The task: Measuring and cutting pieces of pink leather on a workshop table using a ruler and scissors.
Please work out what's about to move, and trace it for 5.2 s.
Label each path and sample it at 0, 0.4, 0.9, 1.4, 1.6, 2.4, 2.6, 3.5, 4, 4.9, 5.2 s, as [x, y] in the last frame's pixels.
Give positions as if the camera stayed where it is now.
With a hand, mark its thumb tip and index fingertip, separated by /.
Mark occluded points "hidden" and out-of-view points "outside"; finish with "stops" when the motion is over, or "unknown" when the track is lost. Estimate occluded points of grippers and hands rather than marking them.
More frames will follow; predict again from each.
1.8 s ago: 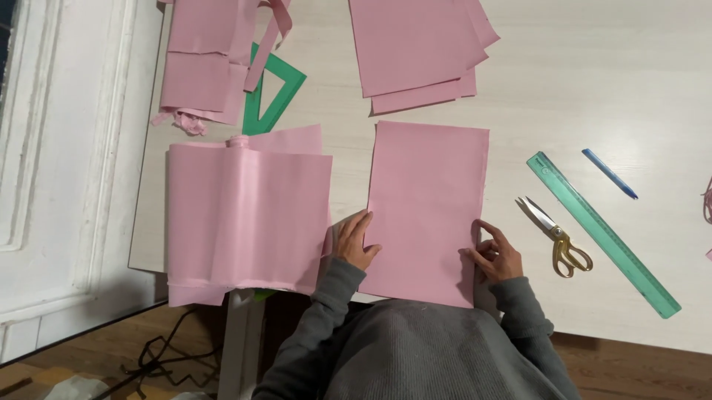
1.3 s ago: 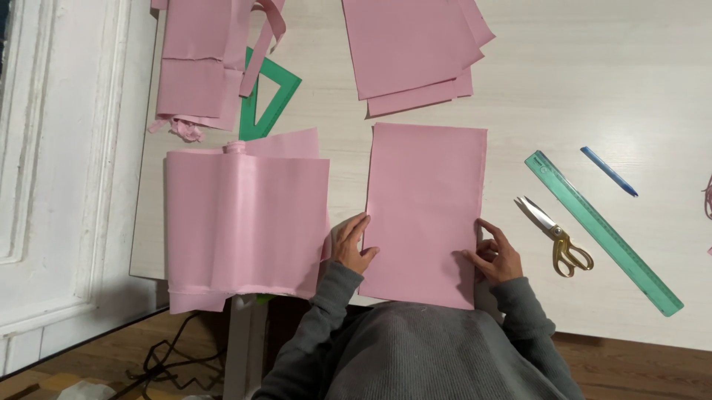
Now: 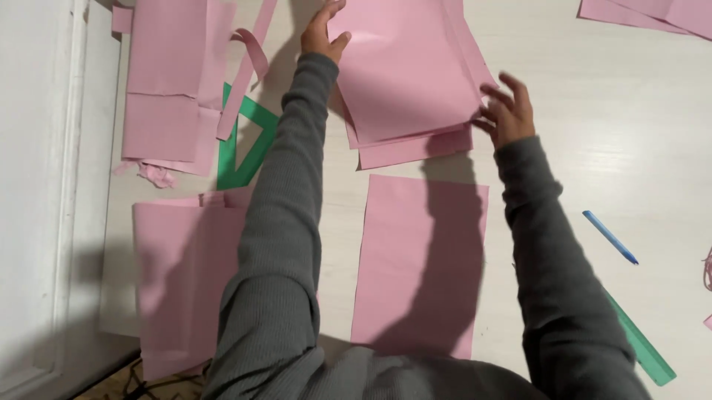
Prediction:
pink leather sheet: [406, 64] [401, 84] stops
narrow pink leather sheet: hidden [415, 143] [417, 206] [412, 254] [416, 259] [422, 253] [420, 254] [418, 255] [401, 260] stops
green straight ruler: [630, 331] [630, 331] [630, 331] [630, 331] [630, 331] [630, 331] [630, 331] [630, 331] [630, 331] [593, 278] [569, 250]
left hand: [349, 30]/[341, 0] [406, 150]/[410, 121] [403, 130]/[408, 124] [434, 283]/[435, 226] [428, 285]/[429, 225] [397, 231]/[402, 179] [394, 232]/[402, 179] [387, 226]/[396, 175] [399, 232]/[402, 178] [437, 256]/[439, 201] [439, 248]/[443, 201]
right hand: [490, 102]/[498, 71] [428, 165]/[427, 152] [435, 251]/[436, 245] [423, 350]/[420, 337] [422, 353]/[424, 348] [430, 361]/[422, 349] [429, 356]/[421, 347] [430, 357]/[413, 346] [425, 359]/[410, 345] [591, 293]/[605, 267] [561, 264]/[563, 239]

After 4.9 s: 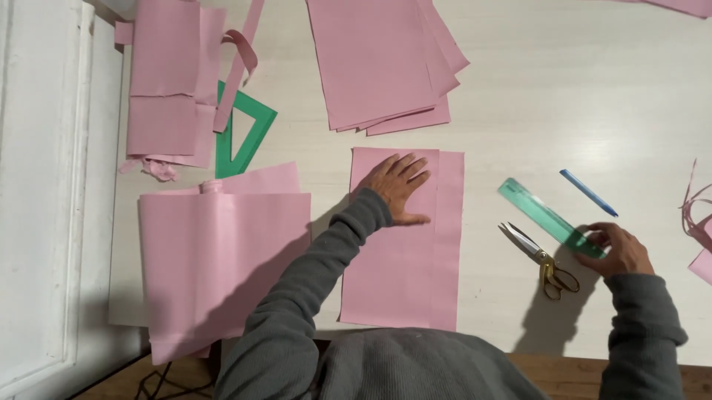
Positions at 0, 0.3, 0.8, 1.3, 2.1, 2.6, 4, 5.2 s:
narrow pink leather sheet: [390, 237] [390, 237] [390, 237] [390, 237] [390, 237] [390, 237] [357, 149] [512, 58]
green straight ruler: [576, 236] [549, 204] [541, 185] stops
blue pen: [589, 192] [589, 192] [589, 192] [589, 192] [568, 105] [617, 102] [471, 204] [543, 132]
left hand: [426, 222]/[425, 171] [428, 215]/[429, 169] [431, 213]/[434, 182] [429, 214]/[435, 185] [430, 215]/[436, 186] [432, 214]/[438, 185] [303, 107]/[301, 97] [428, 17]/outside
right hand: [577, 254]/[589, 228] [544, 223]/[545, 199] [533, 199]/[526, 188] [533, 201]/[525, 189] [600, 118]/[583, 100] [590, 102]/[608, 99] [452, 201]/[450, 167] [517, 120]/[524, 108]

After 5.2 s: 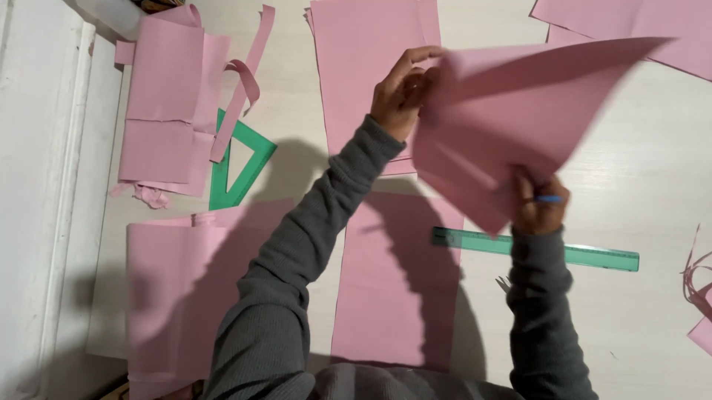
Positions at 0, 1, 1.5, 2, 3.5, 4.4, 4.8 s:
pink leather sheet: [367, 61] [385, 83] [313, 42] hidden [369, 45] [364, 147] [364, 147]
narrow pink leather sheet: [517, 122] [561, 245] [532, 213] [396, 107] [419, 141] hidden hidden
green straight ruler: [535, 249] [535, 249] [535, 249] [535, 249] [535, 249] [530, 260] [517, 257]
blue pen: [546, 199] [646, 277] [608, 222] [460, 86] [455, 68] [513, 270] [493, 273]
left hand: [433, 78]/[435, 52] [339, 94]/[337, 77] [271, 44]/[280, 27] unknown
right hand: [519, 176]/[527, 165] [604, 255]/[616, 239] [555, 217]/[571, 181] [435, 102]/[450, 77] [451, 85]/[447, 80] [503, 271]/[504, 250] [493, 263]/[483, 249]

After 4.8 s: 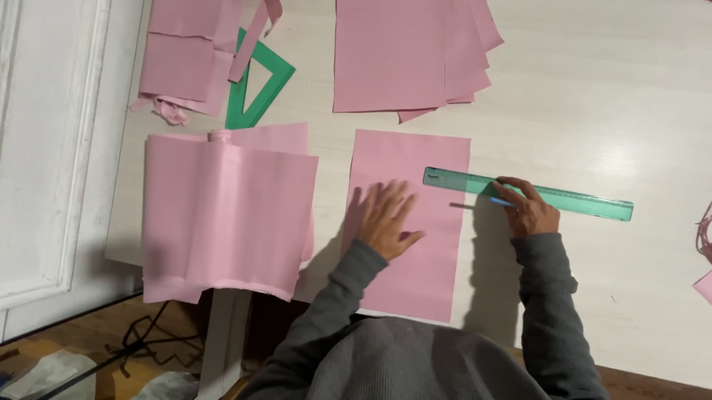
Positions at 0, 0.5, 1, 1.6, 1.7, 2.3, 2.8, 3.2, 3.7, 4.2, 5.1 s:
green straight ruler: [528, 194] [534, 189] [536, 189] [536, 189] [536, 189] [536, 189] [533, 207] [519, 246] [522, 258] [523, 257] [528, 264]
blue pen: [503, 203] [511, 203] [551, 189] [473, 165] [473, 166] [473, 165] [462, 252] [453, 309] [457, 315] [461, 315] [478, 253]
left hand: [424, 234]/[414, 193] [442, 220]/[442, 185] [442, 219]/[440, 183] [443, 216]/[441, 182] [443, 216]/[441, 181] [443, 216]/[442, 181] [418, 194]/[416, 167] [408, 179]/[405, 154] [400, 176]/[393, 153] [429, 289]/[430, 273] [430, 284]/[430, 270]
right hand: [503, 200]/[495, 184] [509, 202]/[502, 184] [537, 170]/[521, 169] [447, 168]/[462, 164] [446, 167]/[462, 162] [448, 166]/[463, 162] [479, 221]/[466, 196] [468, 273]/[450, 257] [477, 280]/[454, 261] [474, 278]/[460, 261] [461, 243]/[462, 239]

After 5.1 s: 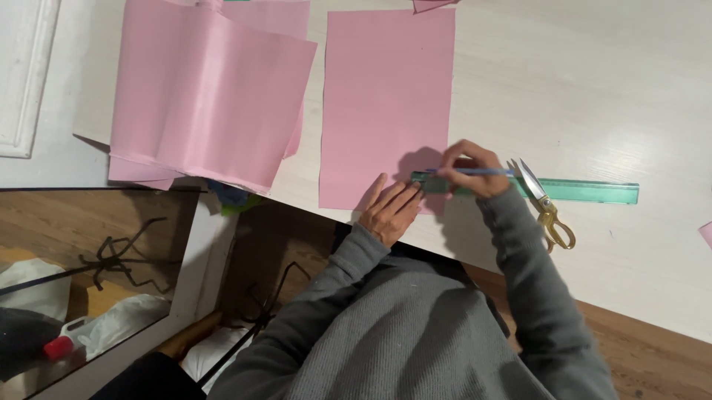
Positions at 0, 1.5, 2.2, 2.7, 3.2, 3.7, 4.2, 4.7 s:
green straight ruler: [524, 189] [524, 189] [539, 83] [433, 103] [400, 134] [406, 134] stops
blue pen: [473, 171] [495, 161] [529, 74] [491, 55] [439, 147] [438, 138] stops
left hand: [416, 207]/[418, 192] [415, 210]/[417, 194] [414, 222]/[414, 208] [414, 181]/[401, 121] [399, 179]/[402, 114] [398, 180]/[407, 116] [399, 176]/[400, 110] [401, 170]/[403, 108]
right hand: [457, 159]/[459, 156] [488, 147]/[478, 140] [537, 65]/[535, 67] [456, 64]/[453, 63] [446, 145]/[443, 111] [448, 133]/[445, 100] [449, 134]/[450, 100] [442, 138]/[450, 101]

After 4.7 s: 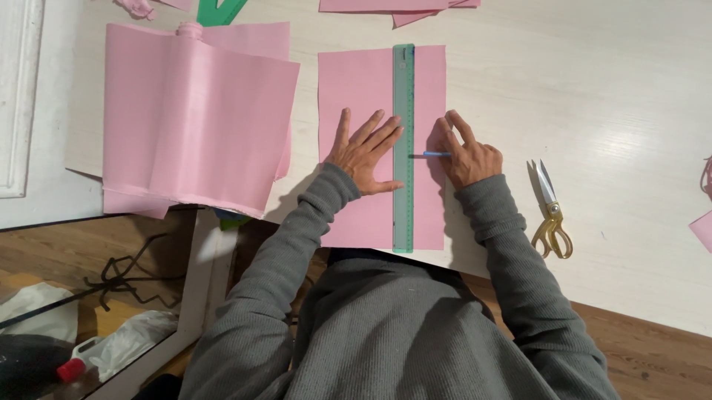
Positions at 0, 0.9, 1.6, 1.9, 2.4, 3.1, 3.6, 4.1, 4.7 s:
blue pen: [437, 153] [452, 103] [444, 106] [443, 106] [444, 105] [444, 106] [436, 64] [437, 261] [452, 251]
left hand: [400, 190]/[398, 128] [402, 201]/[404, 135] [404, 200]/[405, 134] [403, 201]/[405, 134] [403, 200]/[406, 134] [403, 200]/[406, 133] [401, 198]/[403, 132] [400, 204]/[405, 136] [400, 208]/[401, 140]
right hand: [439, 155]/[445, 119] [450, 91]/[449, 90] [432, 96]/[445, 98] [432, 94]/[445, 98] [432, 95]/[445, 99] [432, 94]/[446, 98] [427, 53]/[438, 56] [424, 251]/[434, 245] [446, 246]/[431, 224]

